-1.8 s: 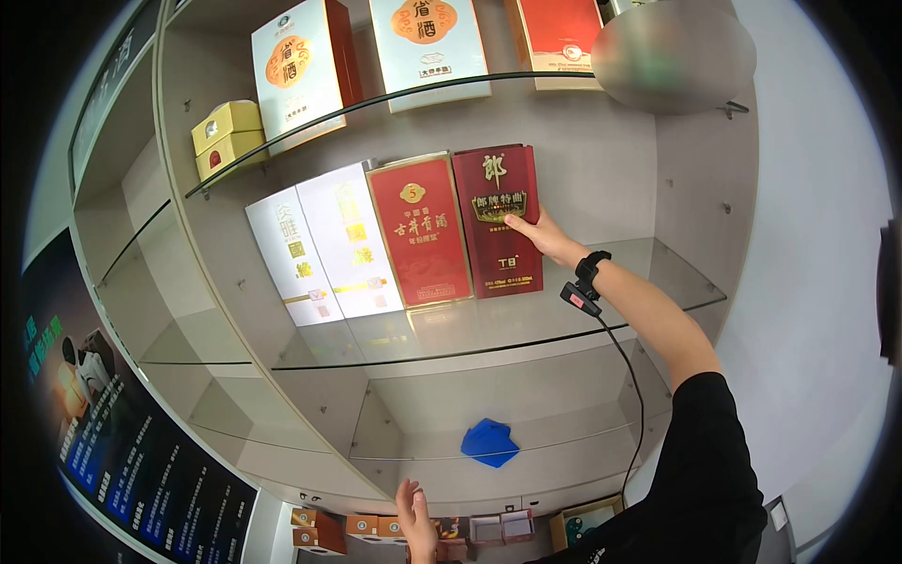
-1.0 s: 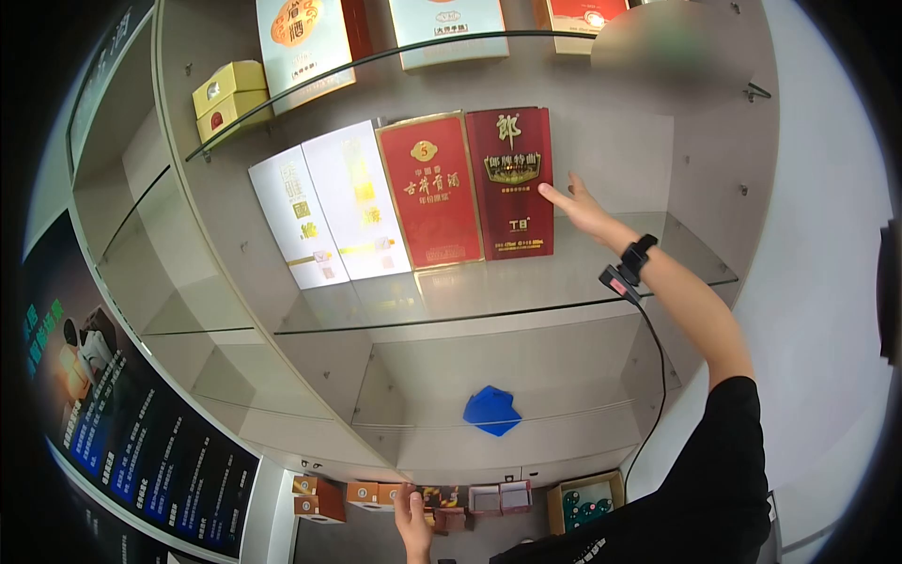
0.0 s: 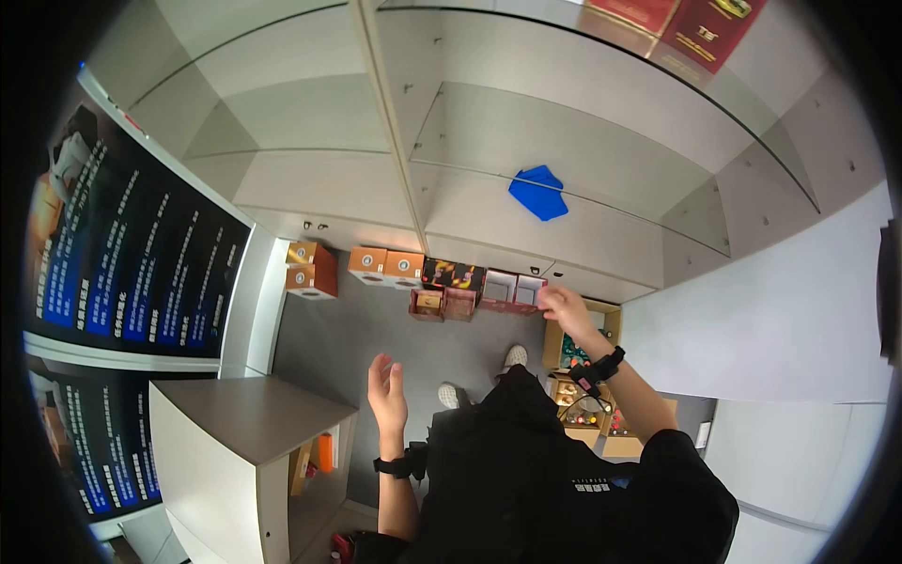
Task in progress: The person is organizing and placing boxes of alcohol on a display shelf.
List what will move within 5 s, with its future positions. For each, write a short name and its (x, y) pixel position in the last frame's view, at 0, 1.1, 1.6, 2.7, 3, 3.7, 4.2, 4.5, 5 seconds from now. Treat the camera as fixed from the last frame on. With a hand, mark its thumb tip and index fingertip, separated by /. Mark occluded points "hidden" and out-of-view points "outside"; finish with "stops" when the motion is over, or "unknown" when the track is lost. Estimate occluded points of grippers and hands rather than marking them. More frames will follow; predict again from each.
dark red Lang T8 liquor box: (458, 305) (458, 305) (458, 305) (441, 336) (425, 325) (574, 267) (698, 235) (780, 221) hidden
left hand: (397, 366)/(383, 354) (423, 392)/(420, 391) (437, 434)/(436, 437) (409, 396)/(382, 375) (426, 399)/(374, 333) (540, 336)/(495, 252) (665, 288)/(641, 209) (682, 249)/(638, 184) (662, 234)/(627, 183)
right hand: (543, 294)/(538, 293) (487, 335)/(491, 319) (472, 325)/(472, 317) (483, 341)/(487, 339) (491, 324)/(492, 321) (606, 329)/(631, 240) (710, 269)/(707, 234) (788, 261)/(772, 227) unknown

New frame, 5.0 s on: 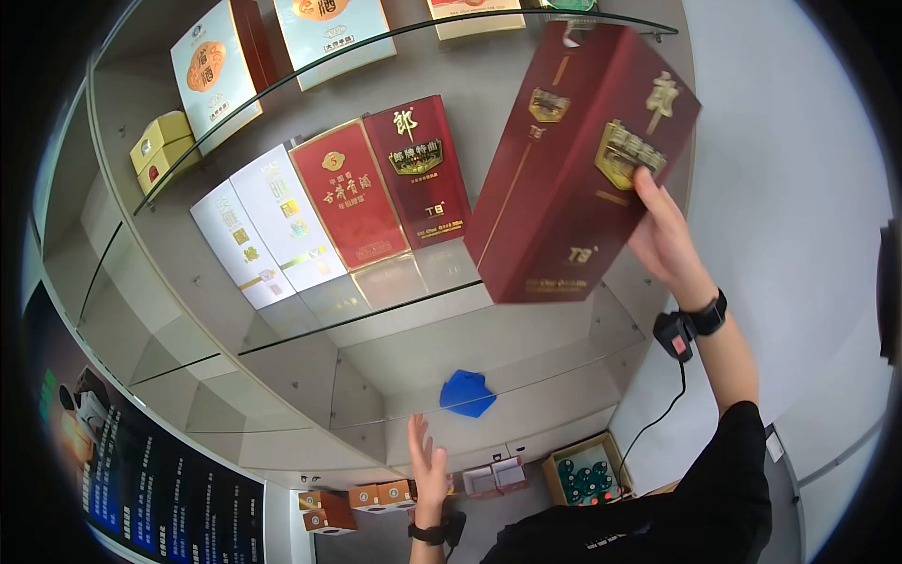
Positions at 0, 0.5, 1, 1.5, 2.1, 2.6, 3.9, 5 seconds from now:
dark red Lang T8 liquor box: (581, 166) (514, 168) (502, 159) (494, 154) (492, 154) (492, 154) (498, 168) (498, 168)
left hand: (440, 447)/(412, 417) (445, 454)/(415, 430) (441, 462)/(412, 440) (439, 463)/(418, 444) (430, 465)/(407, 447) (431, 471)/(409, 455) outside outside
right hand: (647, 166)/(611, 151) (531, 149)/(532, 133) (513, 145)/(525, 131) (502, 139)/(512, 130) (500, 139)/(510, 129) (500, 138)/(507, 130) (434, 387)/(435, 379) (441, 535)/(447, 527)

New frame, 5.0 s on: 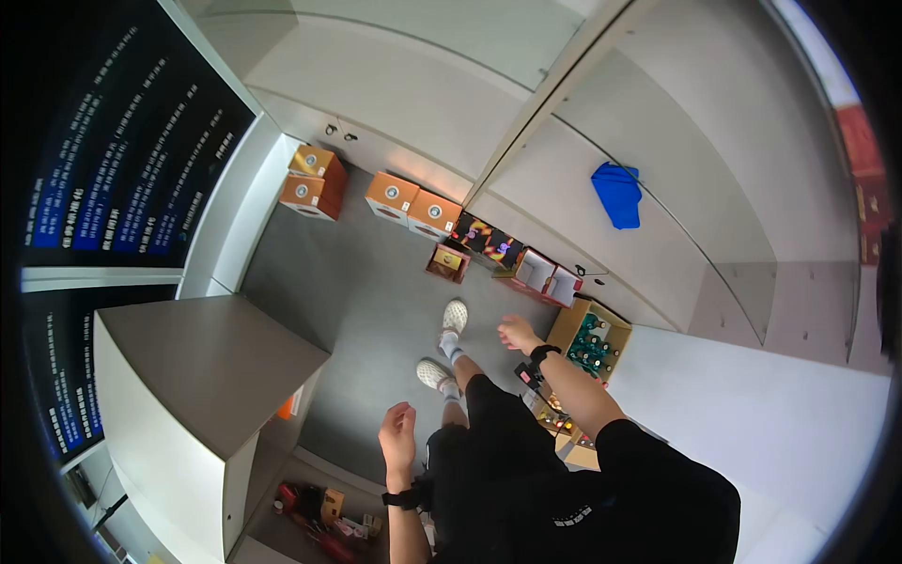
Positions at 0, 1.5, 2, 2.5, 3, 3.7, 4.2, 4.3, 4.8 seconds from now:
dark red Lang T8 liquor box: (448, 262) (500, 300) (579, 387) (674, 468) (708, 472) (741, 440) (848, 454) hidden hidden
left hand: (411, 410)/(406, 404) (422, 413)/(414, 404) (511, 460)/(480, 409) (616, 512)/(648, 476) (674, 515)/(696, 460) (694, 464)/(708, 403) (722, 397)/(735, 348) (740, 389)/(751, 341) (771, 351)/(772, 317)
right hand: (497, 328)/(501, 318) (519, 329)/(519, 326) (618, 427)/(618, 417) (706, 494)/(720, 472) (707, 526)/(740, 469) (743, 468)/(747, 435) (832, 474)/(839, 450) unknown

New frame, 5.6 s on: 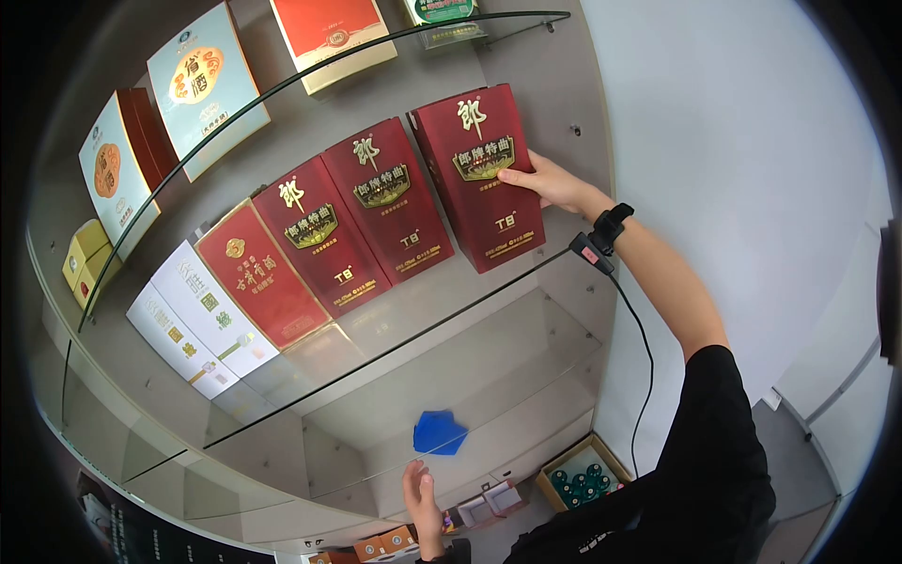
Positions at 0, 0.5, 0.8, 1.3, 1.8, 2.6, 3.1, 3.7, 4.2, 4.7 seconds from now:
dark red Lang T8 liquor box: (481, 176) (461, 170) (457, 169) (456, 169) (456, 171) stops
left hand: (426, 476)/(415, 463) (417, 481)/(407, 469) (416, 481)/(406, 469) (415, 479)/(404, 467) (414, 497)/(401, 487) outside outside outside outside outside
right hand: (500, 171)/(497, 152) (475, 163)/(475, 148) (470, 164)/(471, 148) (468, 163)/(468, 149) (470, 168)/(482, 159) (535, 339)/(531, 319) (487, 531)/(489, 528) (504, 535)/(509, 536) (510, 516)/(509, 501) (509, 507)/(513, 505)

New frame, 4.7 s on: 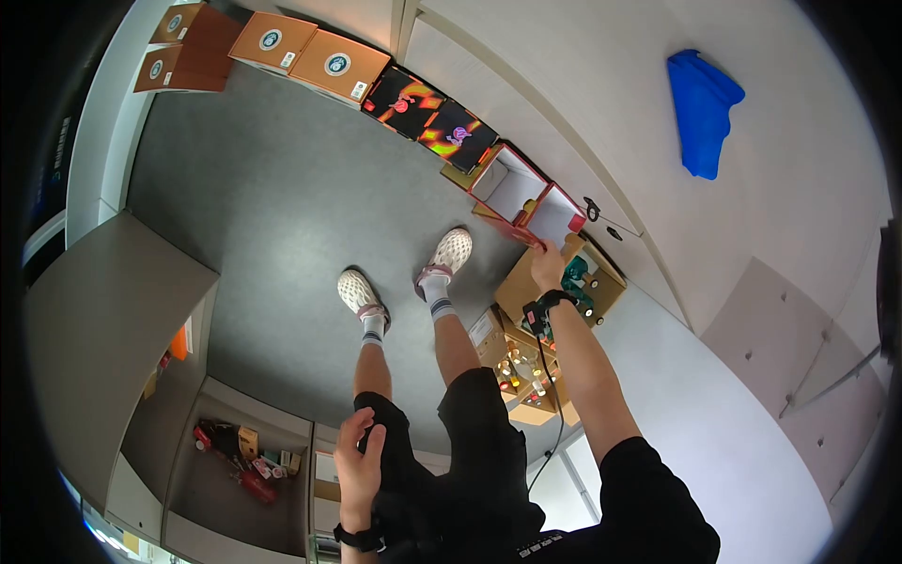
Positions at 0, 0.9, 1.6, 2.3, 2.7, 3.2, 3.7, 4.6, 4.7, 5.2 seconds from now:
red and gold liquor box: (543, 220) (510, 480) hidden hidden hidden hidden hidden hidden hidden hidden
left hand: (380, 429)/(370, 414) outside unknown
right hand: (537, 242)/(539, 241) (532, 505)/(551, 481) unknown

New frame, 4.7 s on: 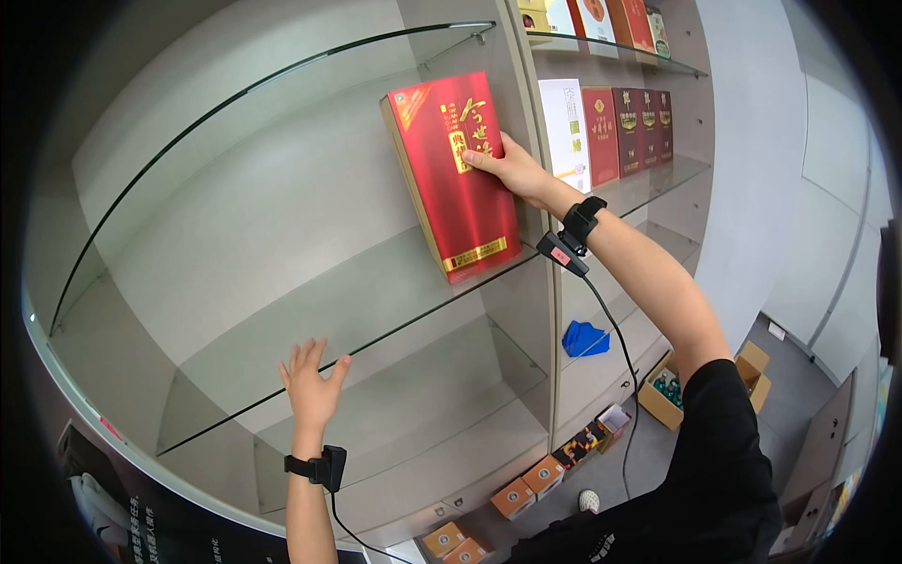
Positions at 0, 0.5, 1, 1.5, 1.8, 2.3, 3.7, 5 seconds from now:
red and gold liquor box: (615, 422) (615, 422) (615, 422) (615, 422) (615, 422) (615, 422) (615, 422) (642, 411)
left hand: (346, 359)/(321, 343) (346, 360)/(323, 345) (344, 360)/(321, 344) (346, 359)/(322, 344) (347, 360)/(322, 345) (372, 406)/(353, 390) (625, 444)/(617, 442) (633, 432)/(626, 434)
right hand: (464, 152)/(471, 139) (443, 268)/(412, 218) (456, 229)/(434, 204) (447, 220)/(428, 199) (443, 219)/(425, 197) (524, 295)/(518, 255) (685, 471)/(677, 478) (676, 445)/(675, 446)

